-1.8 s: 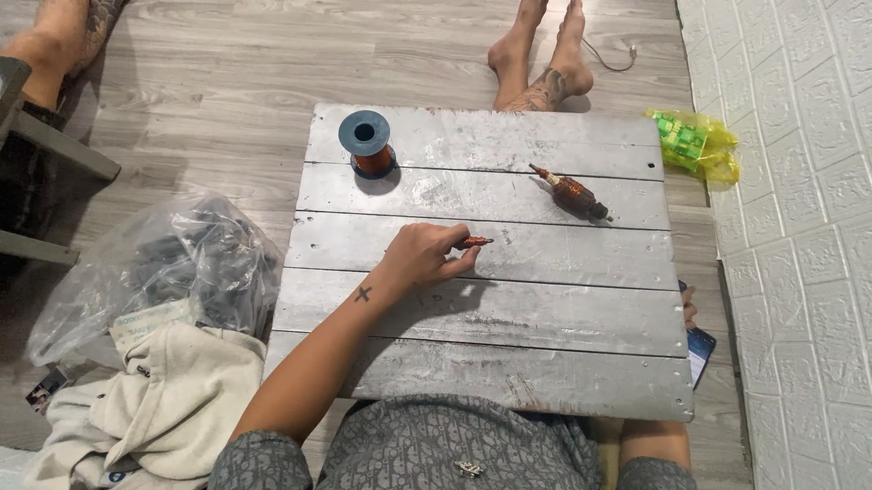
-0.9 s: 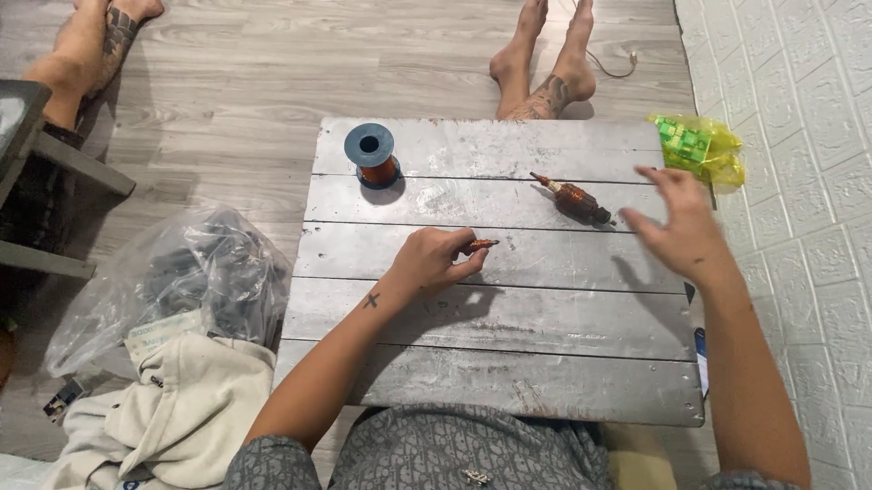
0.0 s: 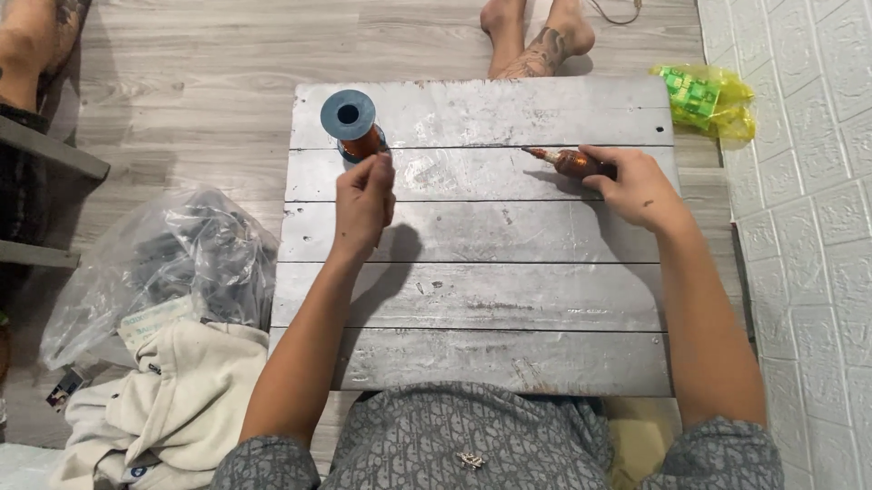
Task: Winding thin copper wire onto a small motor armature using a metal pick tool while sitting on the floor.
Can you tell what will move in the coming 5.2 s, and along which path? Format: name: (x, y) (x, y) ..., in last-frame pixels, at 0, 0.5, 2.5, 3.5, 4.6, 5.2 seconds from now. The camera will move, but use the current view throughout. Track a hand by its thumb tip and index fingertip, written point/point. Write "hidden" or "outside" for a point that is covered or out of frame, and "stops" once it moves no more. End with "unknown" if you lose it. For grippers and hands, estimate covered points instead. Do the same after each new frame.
slim metal rod wound with copper wire: (379, 174) (244, 165) hidden (459, 183) (458, 189) (472, 231)
thick brown motor armature: (575, 163) (581, 155) (660, 119) (651, 140) stops
left hand: (387, 154)/(391, 195) (194, 122)/(236, 154) outside/(472, 36) (478, 186)/(464, 191) (471, 194)/(460, 192) (490, 237)/(483, 232)
right hand: (588, 182)/(585, 151) (594, 172)/(590, 139) (658, 141)/(674, 128) (554, 152)/(548, 117) (492, 213)/(490, 208) (501, 206)/(503, 204)

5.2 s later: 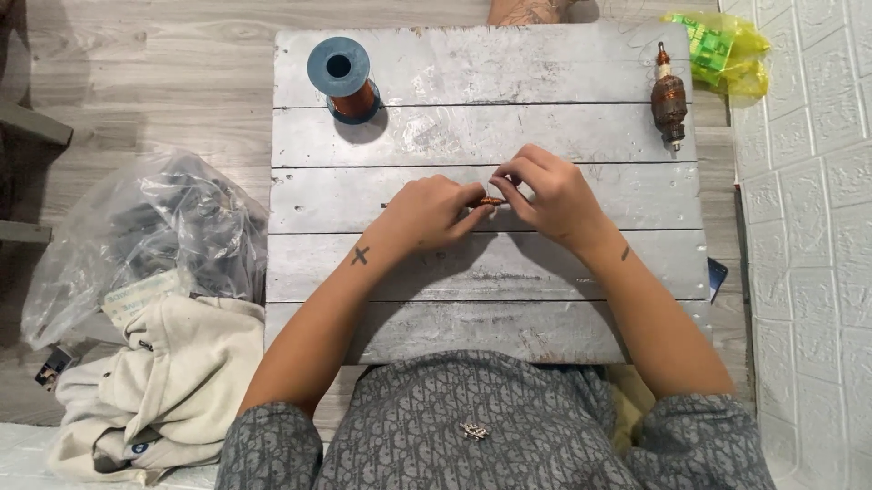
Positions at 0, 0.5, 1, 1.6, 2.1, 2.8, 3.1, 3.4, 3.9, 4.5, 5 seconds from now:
slim metal rod wound with copper wire: (466, 203) (455, 168) (470, 211) (460, 178) (457, 192) (458, 194) (466, 225) (457, 193) (447, 166) (394, 158) (410, 166)
left hand: (486, 209)/(477, 204) (471, 170)/(468, 170) (486, 216)/(480, 212) (478, 178)/(475, 188) (469, 191)/(465, 198) (483, 193)/(481, 209) (491, 231)/(487, 238) (473, 194)/(466, 204) (472, 164)/(469, 175) (387, 112)/(416, 120) (413, 123)/(437, 137)
right hand: (498, 177)/(500, 174) (491, 187)/(485, 180) (498, 176)/(498, 179) (487, 186)/(489, 188) (493, 188)/(492, 187) (495, 192)/(491, 199) (493, 196)/(490, 198) (493, 195)/(489, 196) (495, 190)/(488, 169) (516, 161)/(513, 155) (500, 180)/(501, 130)

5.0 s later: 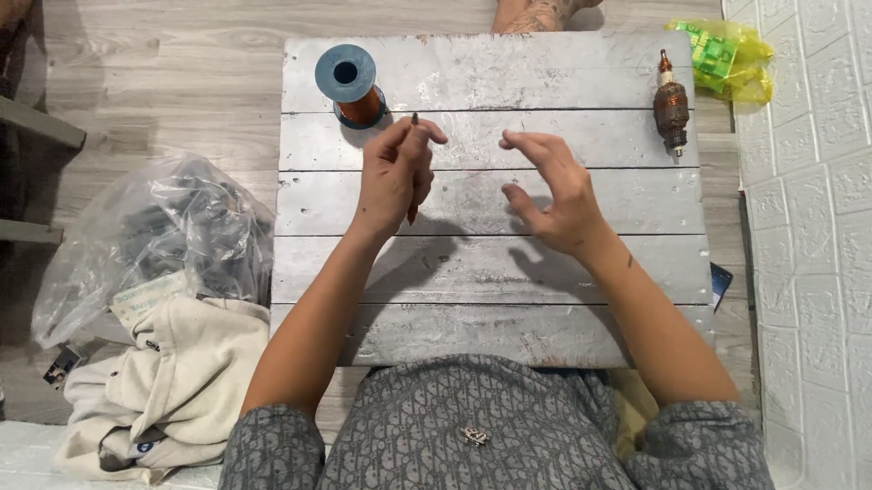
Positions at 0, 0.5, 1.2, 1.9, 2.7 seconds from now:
slim metal rod wound with copper wire: (413, 169) (448, 175) (467, 210) (458, 176) (466, 177)
left hand: (415, 126)/(440, 140) (476, 174)/(469, 190) (487, 215)/(485, 220) (476, 177)/(472, 173) (482, 183)/(477, 167)
right hand: (502, 183)/(503, 134) (494, 197)/(496, 193) (502, 192)/(500, 190) stops

